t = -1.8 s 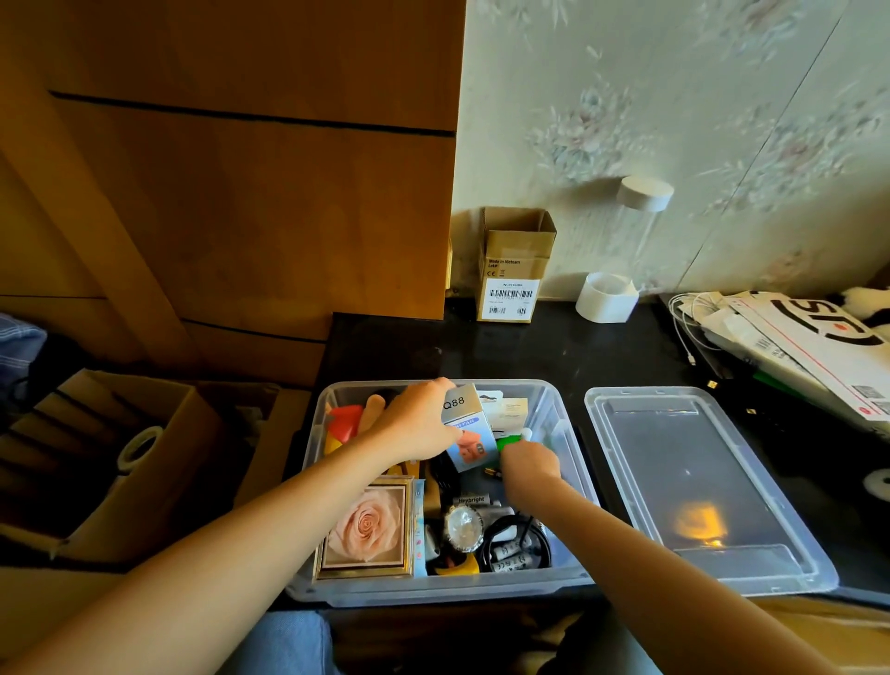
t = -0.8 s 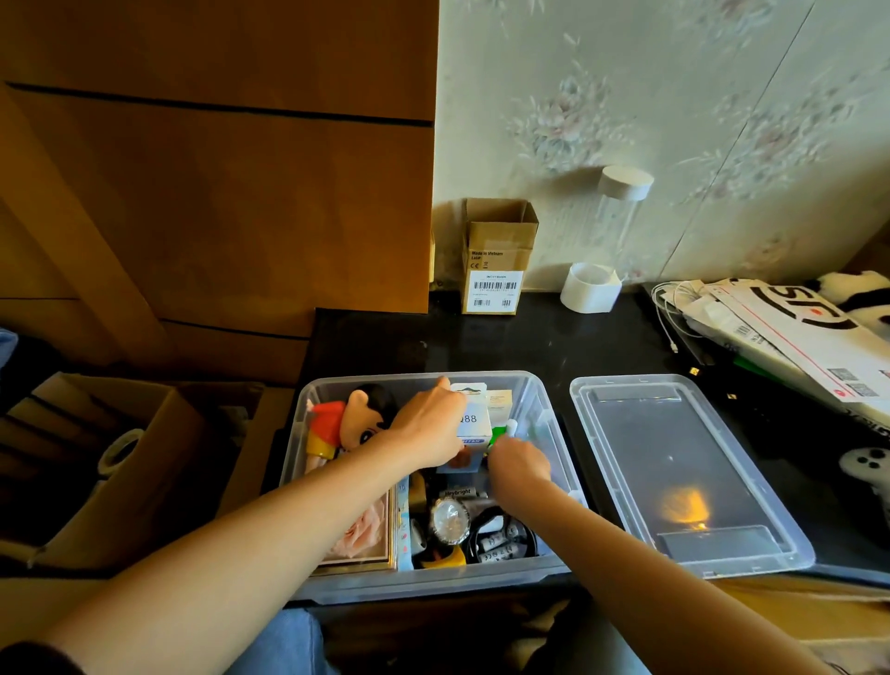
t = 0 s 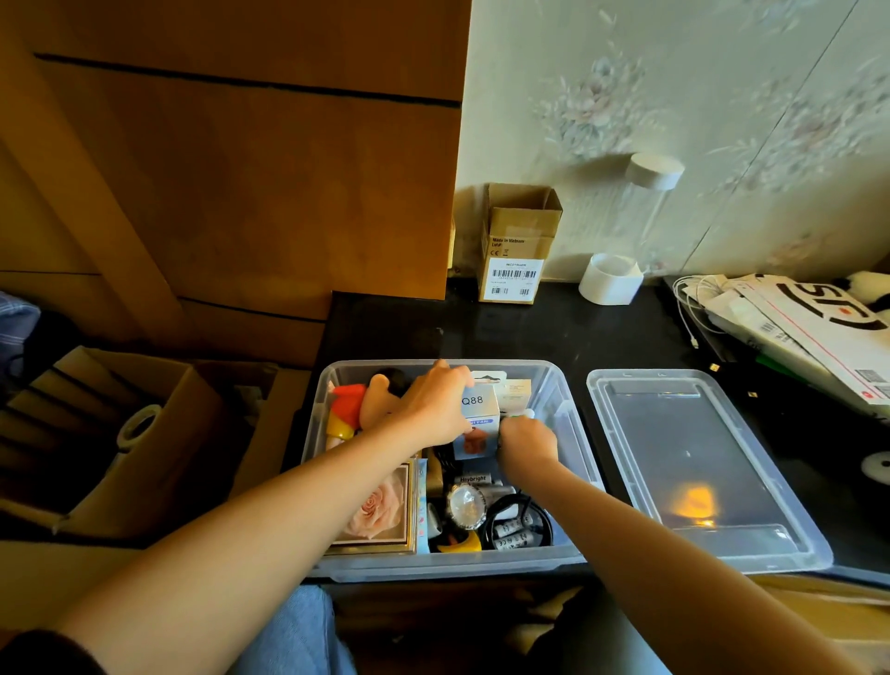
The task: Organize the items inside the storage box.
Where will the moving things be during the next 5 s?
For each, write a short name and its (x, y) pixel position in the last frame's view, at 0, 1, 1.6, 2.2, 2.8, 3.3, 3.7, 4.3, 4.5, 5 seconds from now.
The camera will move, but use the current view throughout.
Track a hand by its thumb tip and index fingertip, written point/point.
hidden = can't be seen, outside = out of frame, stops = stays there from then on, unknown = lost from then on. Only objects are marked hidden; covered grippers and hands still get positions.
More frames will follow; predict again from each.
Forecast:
left hand: (474, 417)/(470, 374) (435, 453)/(452, 449) (467, 428)/(446, 411) (483, 423)/(474, 402) (481, 426)/(469, 431) stops
right hand: (506, 448)/(505, 434) (472, 430)/(492, 433) (487, 406)/(491, 421) (511, 467)/(512, 469) (500, 473)/(507, 457) (511, 464)/(513, 451) (498, 469)/(477, 454) (494, 458)/(466, 433) (500, 456)/(481, 437) (528, 447)/(521, 427)

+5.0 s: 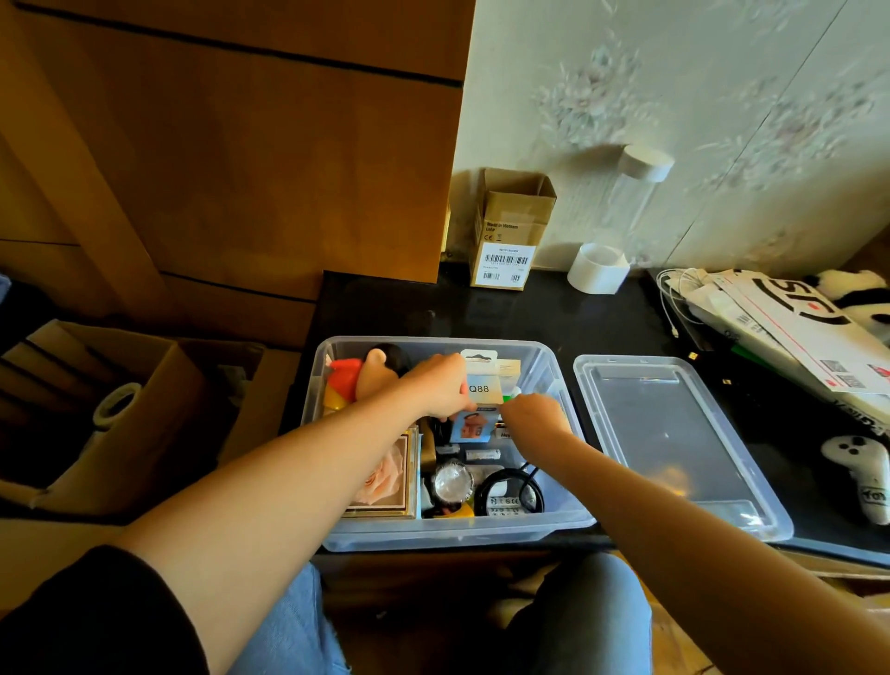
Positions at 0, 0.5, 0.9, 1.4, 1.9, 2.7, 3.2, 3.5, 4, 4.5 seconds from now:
coiled black cable: (508, 494) (508, 494) (508, 494) (508, 494) (509, 495) (462, 476) (464, 483) (466, 482) (463, 479) (461, 474)
left hand: (474, 401)/(463, 402) (473, 401)/(463, 393) (472, 401)/(462, 399) (470, 401)/(461, 394) (473, 403)/(462, 407) (483, 437)/(464, 398) (467, 450)/(469, 390) (466, 454)/(469, 397) (463, 444)/(468, 398) (501, 457)/(472, 398)
right hand: (518, 424)/(512, 406) (517, 437)/(507, 422) (496, 443)/(495, 436) (507, 441)/(507, 427) (518, 483)/(510, 458) (505, 449)/(505, 450) (522, 451)/(515, 447) (511, 432)/(508, 430) (510, 442)/(507, 435) (519, 491)/(512, 463)

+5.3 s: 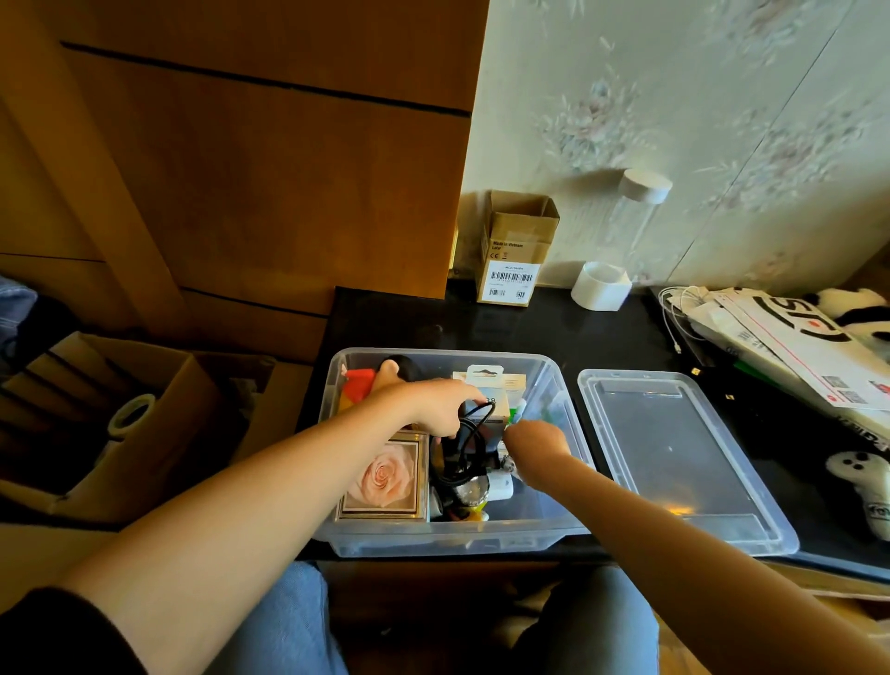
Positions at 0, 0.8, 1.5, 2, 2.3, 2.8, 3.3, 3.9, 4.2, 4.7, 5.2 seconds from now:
coiled black cable: (466, 444) (460, 419) (448, 393) (410, 314) (423, 338) (391, 397) (400, 395) (398, 385) stops
white power bank with loop strap: (499, 484) (496, 476) (493, 467) (464, 383) (387, 427) stops
yellow lip balm tube: hidden hidden (494, 495) (494, 495) (494, 495) (496, 501) (491, 479) (455, 425) (439, 401) stops
left hand: (447, 424)/(484, 393) (444, 390)/(488, 379) (436, 386)/(474, 361) (388, 302)/(404, 264) (399, 330)/(433, 298) (420, 355)/(424, 367) (424, 338)/(446, 343) (477, 407)/(494, 428) (462, 439)/(478, 451) (455, 478)/(456, 490) (449, 503)/(459, 490)
right hand: (530, 458)/(520, 440) (486, 514)/(495, 480) (491, 457)/(500, 457) (479, 382)/(471, 383) (425, 410)/(410, 411) (492, 475)/(477, 448) (487, 469)/(508, 479) (518, 466)/(523, 471) (516, 489)/(520, 484) (477, 502)/(482, 503) (473, 511)/(483, 497)

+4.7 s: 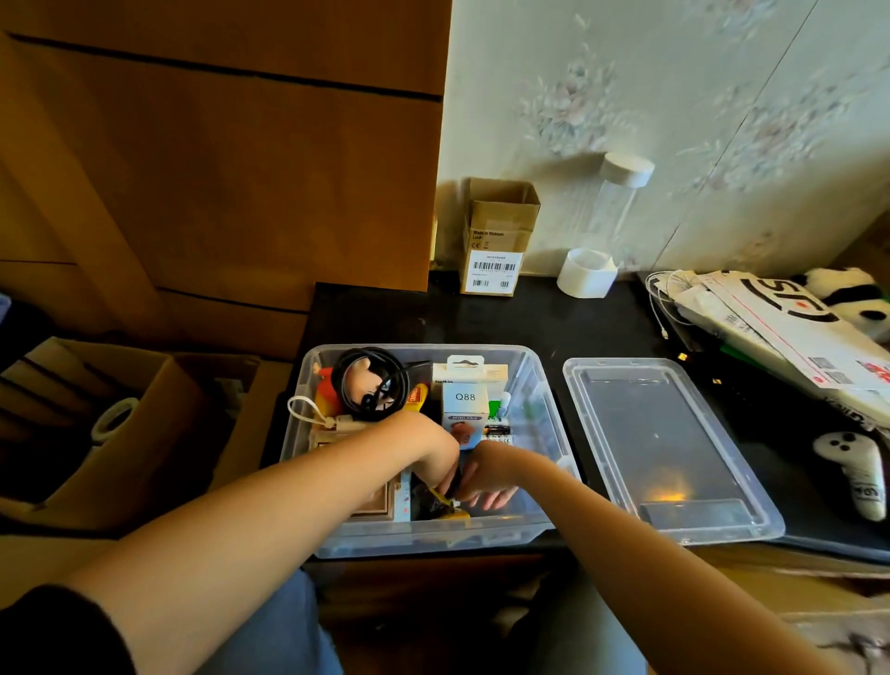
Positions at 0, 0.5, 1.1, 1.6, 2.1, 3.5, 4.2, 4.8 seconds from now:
white AA battery: hidden hidden (473, 509) hidden hidden (495, 526) (498, 501) (501, 495)
left hand: (434, 475)/(436, 486) (428, 500)/(439, 486) (422, 497)/(430, 483) (430, 504)/(431, 483) (445, 504)/(433, 473) (462, 520)/(436, 492) (459, 521)/(437, 493) (454, 508)/(426, 495)
right hand: (459, 497)/(465, 498) (455, 507)/(465, 492) (494, 499)/(492, 483) (502, 488)/(500, 462) (496, 528)/(490, 517) (492, 524)/(487, 502) (500, 478)/(492, 464) (487, 478)/(473, 463)

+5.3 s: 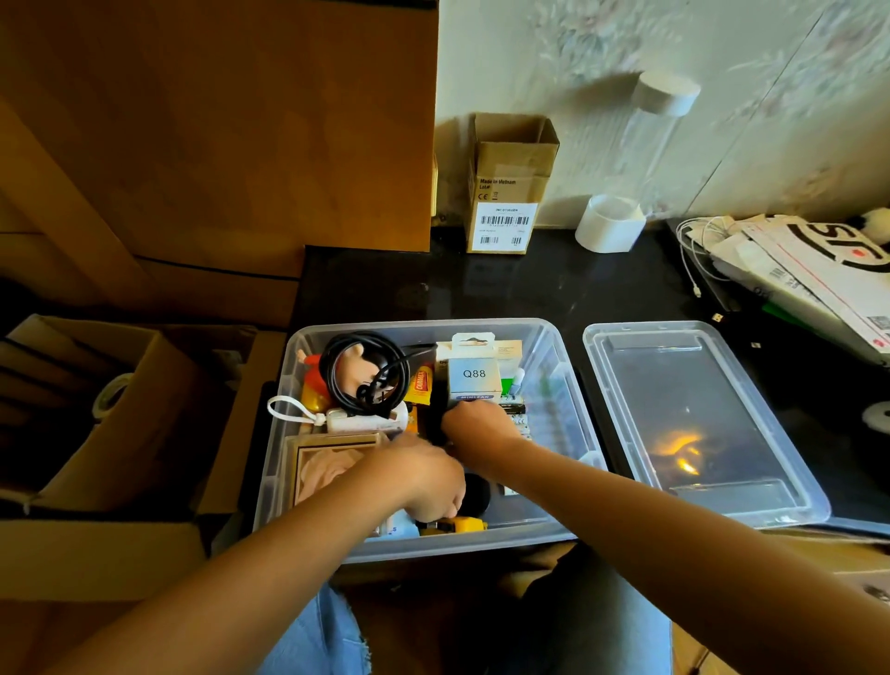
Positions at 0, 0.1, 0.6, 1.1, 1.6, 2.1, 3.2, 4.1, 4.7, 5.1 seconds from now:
coiled black cable: (366, 373) (366, 373) (366, 373) (366, 373) (366, 373) (366, 373) (366, 373) (359, 388) (456, 424) (453, 467)
clear box with pink rose: (331, 473) (331, 473) (331, 473) (331, 473) (331, 473) (345, 479) (460, 438) (465, 478) stops
cartoon boy figurine in red shirt: (343, 373) (343, 373) (343, 373) (343, 373) (343, 373) (343, 373) (343, 373) (332, 376) (357, 360) (357, 332)
left hand: (447, 496)/(442, 510) (446, 496)/(449, 504) (445, 494)/(438, 499) (424, 482)/(437, 485) (437, 419)/(453, 424) (395, 514)/(393, 412) (509, 461)/(481, 350) (308, 386)/(317, 346) (372, 380)/(361, 320) (381, 355)/(363, 282)
right hand: (453, 439)/(452, 431) (455, 433)/(454, 424) (538, 507)/(535, 467) (513, 508)/(527, 487) (493, 496)/(513, 478) (458, 492)/(479, 469) (509, 424)/(524, 428) (375, 366)/(390, 364) (476, 390)/(475, 367) (466, 354)/(488, 335)

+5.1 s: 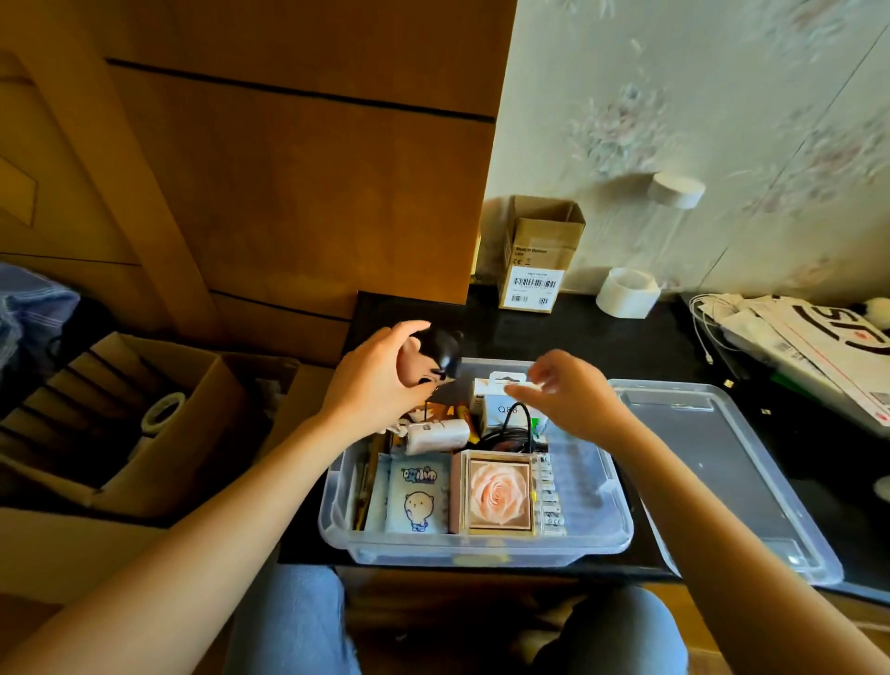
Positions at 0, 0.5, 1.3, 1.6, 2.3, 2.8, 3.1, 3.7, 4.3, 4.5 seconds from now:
white power bank with loop strap: (437, 436) (437, 436) (440, 442) (440, 444) (423, 439) (438, 429) (467, 432) stops
cartoon boy figurine in red shirt: (416, 359) (474, 349) (534, 406) (543, 410) (564, 417) stops
orange carton: (432, 413) (426, 414) (416, 414) (419, 411) (411, 414) (404, 416) (415, 416) (417, 448) (420, 418) (420, 418)
light blue tissue pack: (378, 493) (378, 493) (378, 493) (378, 493) (378, 493) (393, 490) stops
left hand: (435, 379)/(427, 319) (472, 390)/(469, 292) (440, 465)/(418, 401) (435, 418)/(391, 395) (406, 379)/(399, 406) (411, 365)/(406, 387) (416, 385)/(426, 404) (367, 390)/(364, 363) (354, 379)/(366, 369) (355, 379)/(368, 369)
right hand: (505, 385)/(524, 372) (476, 352)/(492, 331) (528, 401)/(546, 378) (494, 378)/(483, 365) (434, 455)/(424, 404) (449, 429)/(451, 401) (476, 391)/(447, 391) (385, 407)/(390, 398) (389, 431)/(393, 434) (395, 441)/(391, 434)

